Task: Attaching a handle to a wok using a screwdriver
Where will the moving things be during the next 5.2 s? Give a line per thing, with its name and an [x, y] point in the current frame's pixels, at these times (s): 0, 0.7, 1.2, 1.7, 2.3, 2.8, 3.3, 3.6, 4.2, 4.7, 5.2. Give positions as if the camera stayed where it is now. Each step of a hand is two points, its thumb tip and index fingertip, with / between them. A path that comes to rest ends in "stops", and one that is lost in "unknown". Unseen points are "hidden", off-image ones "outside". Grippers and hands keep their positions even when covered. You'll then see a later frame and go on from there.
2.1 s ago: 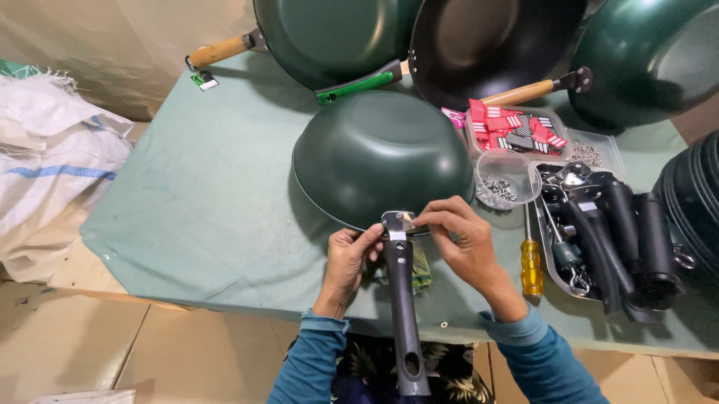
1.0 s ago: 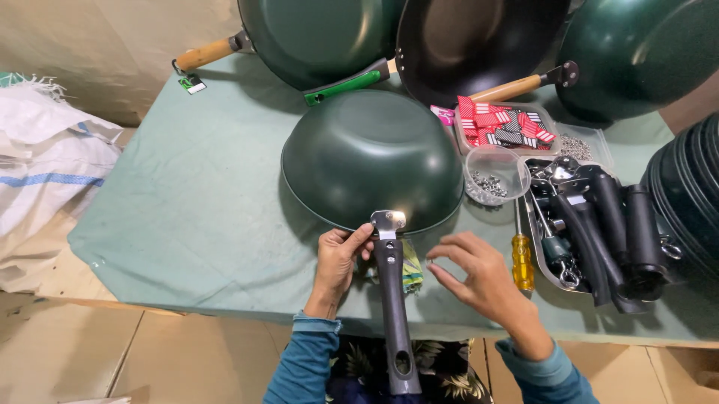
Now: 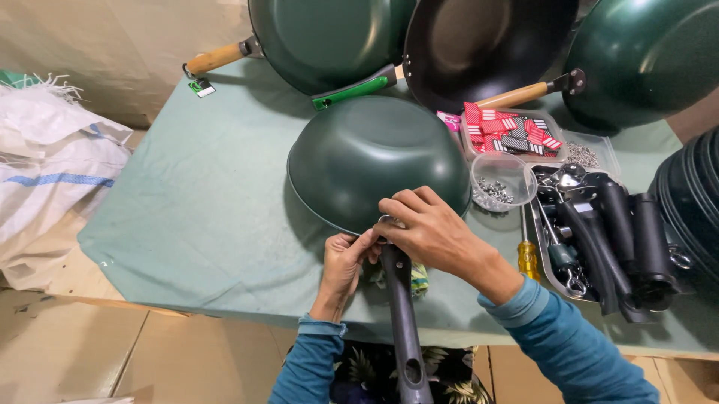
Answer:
small metal nut: hidden [381, 227] hidden hidden hidden hidden hidden [379, 235] [376, 242] [369, 239] [369, 241]
green and yellow patterned cloth: [416, 278] [416, 278] [416, 278] [416, 278] [416, 278] [416, 278] [416, 278] [416, 278] [415, 274] [454, 266] [505, 257]
left hand: [374, 233]/[377, 241] [376, 234]/[378, 242] [376, 233]/[378, 240] [376, 233]/[379, 241] [375, 234]/[378, 242] [375, 234]/[377, 243] [373, 233]/[376, 239] [371, 240]/[372, 246] [363, 258]/[337, 241] [354, 255]/[329, 236] [353, 255]/[327, 238]
right hand: [378, 226]/[384, 227] [381, 230]/[393, 231] [403, 217]/[390, 229] [408, 213]/[389, 224] [375, 226]/[388, 227] [379, 224]/[391, 232] [375, 222]/[389, 229] [409, 232]/[410, 229] [401, 271]/[415, 263] [487, 268]/[496, 261] [434, 265]/[448, 236]

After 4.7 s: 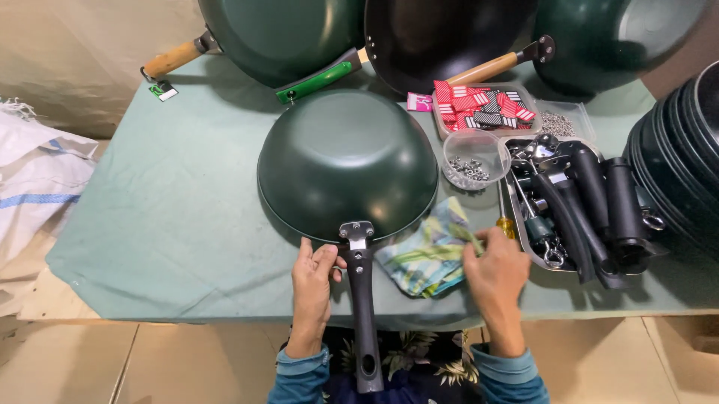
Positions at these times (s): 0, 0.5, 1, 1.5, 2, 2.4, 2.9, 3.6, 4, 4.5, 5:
green wok with dark plastic handle: [348, 169] [348, 171] [339, 184] [362, 215] [384, 194] [379, 160] [367, 181] [369, 190] stops
small metal nut: [344, 232] [344, 234] [310, 243] [261, 279] hidden hidden hidden hidden hidden hidden hidden
green and yellow patterned cloth: [431, 251] [476, 240] [456, 281] [456, 281] [456, 281] [456, 281] [456, 281] [456, 281] [476, 276] [491, 264] [496, 249]
yellow-handled screwdriver: [504, 223] [504, 223] [504, 223] [504, 223] [504, 223] [504, 223] [504, 223] [504, 223] [504, 223] [504, 223] [509, 241]
left hand: [332, 250]/[307, 232] [330, 250]/[305, 234] [291, 259]/[265, 227] [285, 258]/[231, 218] [258, 243]/[266, 273] [265, 219]/[267, 249] [275, 222]/[280, 240] [316, 269]/[336, 298] [462, 323]/[464, 282] [493, 273]/[460, 229] [466, 271]/[485, 233]
right hand: [468, 249]/[476, 241] [412, 252]/[424, 221] [441, 221]/[429, 175] [446, 202]/[433, 189] [508, 163]/[529, 136] [487, 182]/[504, 165] [478, 175]/[484, 144] [511, 231]/[519, 206] [485, 263]/[491, 249] [500, 273]/[499, 259] [505, 275]/[506, 255]

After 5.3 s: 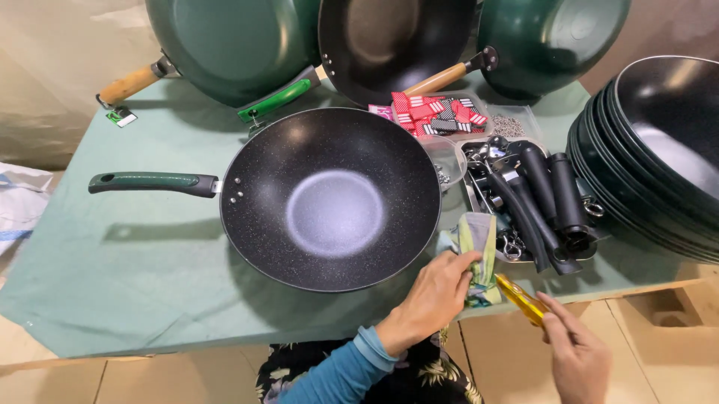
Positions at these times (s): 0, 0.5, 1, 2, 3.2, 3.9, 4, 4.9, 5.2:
green and yellow patterned cloth: [474, 256] [461, 221] [444, 198] stops
yellow-handled screwdriver: [510, 290] [588, 320] [444, 227] [297, 159] [293, 164] [288, 167] stops
left hand: [466, 275]/[480, 255] [434, 259]/[459, 213] [282, 293]/[302, 308] [231, 198]/[223, 177] [231, 189]/[228, 189] stops
right hand: [550, 315]/[544, 294] [657, 361]/[636, 333] [510, 233]/[497, 218] [346, 145]/[336, 140] [339, 151]/[330, 147] [336, 159]/[324, 152] [335, 158]/[324, 151] [338, 158]/[335, 150] [334, 169]/[331, 136]

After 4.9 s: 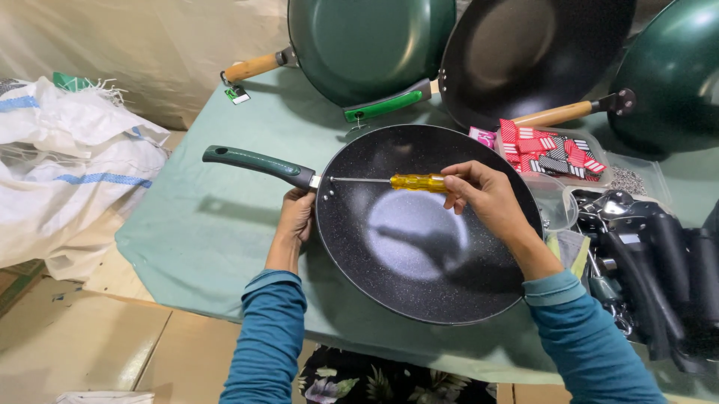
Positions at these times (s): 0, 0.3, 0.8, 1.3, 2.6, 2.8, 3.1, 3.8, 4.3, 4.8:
right hand: [448, 181]/[445, 172] [442, 192]/[446, 158] [445, 182]/[444, 176] stops

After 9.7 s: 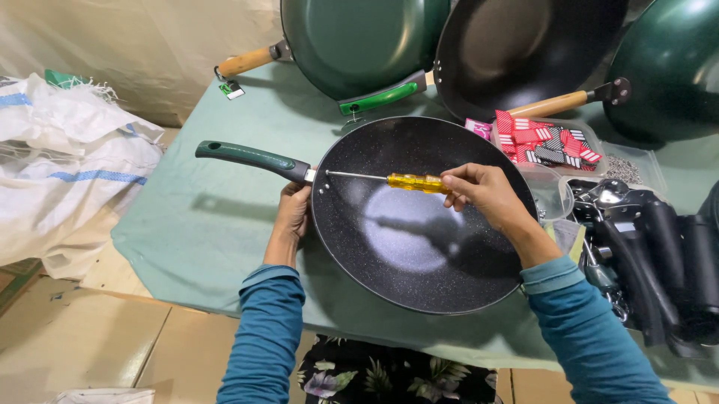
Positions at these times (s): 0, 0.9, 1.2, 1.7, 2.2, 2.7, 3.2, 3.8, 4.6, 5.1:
left hand: [324, 182]/[321, 176] [322, 182]/[319, 172] [322, 182]/[318, 174] [322, 183]/[319, 176] [321, 184]/[318, 179] [321, 183]/[319, 177] [321, 184]/[319, 179] [321, 186]/[318, 180] [318, 188]/[311, 188] [320, 190]/[316, 185]
right hand: [444, 181]/[443, 176] [441, 189]/[442, 178] [443, 178]/[442, 175] [443, 177]/[442, 171] [445, 175]/[443, 166] [442, 177]/[441, 172] [444, 178]/[443, 169] [442, 181]/[442, 173] [439, 186]/[433, 172] [438, 185]/[431, 184]

